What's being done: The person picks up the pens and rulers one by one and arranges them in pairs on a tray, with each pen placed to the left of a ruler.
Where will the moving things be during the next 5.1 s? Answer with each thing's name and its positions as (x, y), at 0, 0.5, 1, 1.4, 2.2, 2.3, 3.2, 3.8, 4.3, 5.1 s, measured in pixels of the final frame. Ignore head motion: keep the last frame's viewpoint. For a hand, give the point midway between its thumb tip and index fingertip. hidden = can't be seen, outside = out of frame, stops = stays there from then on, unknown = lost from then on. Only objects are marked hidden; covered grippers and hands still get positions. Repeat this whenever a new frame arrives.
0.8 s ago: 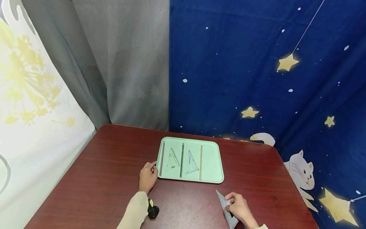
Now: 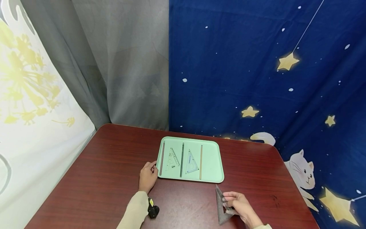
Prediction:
transparent green triangle ruler: (224, 207) (223, 206) (221, 205) (221, 205) (219, 194) (219, 193) (218, 182) (216, 178) (214, 172) (212, 168)
right hand: (222, 202) (222, 199) (221, 199) (221, 198) (220, 187) (220, 186) (222, 178) (220, 174) (218, 169) (215, 165)

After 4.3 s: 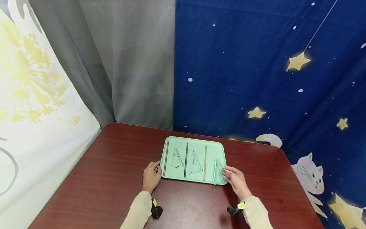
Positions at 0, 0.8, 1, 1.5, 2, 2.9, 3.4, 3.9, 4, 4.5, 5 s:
transparent green triangle ruler: (218, 174) (217, 169) (216, 168) stops
right hand: (222, 171) (220, 167) (219, 166) (218, 165) (217, 165) (214, 166) (212, 168) stops

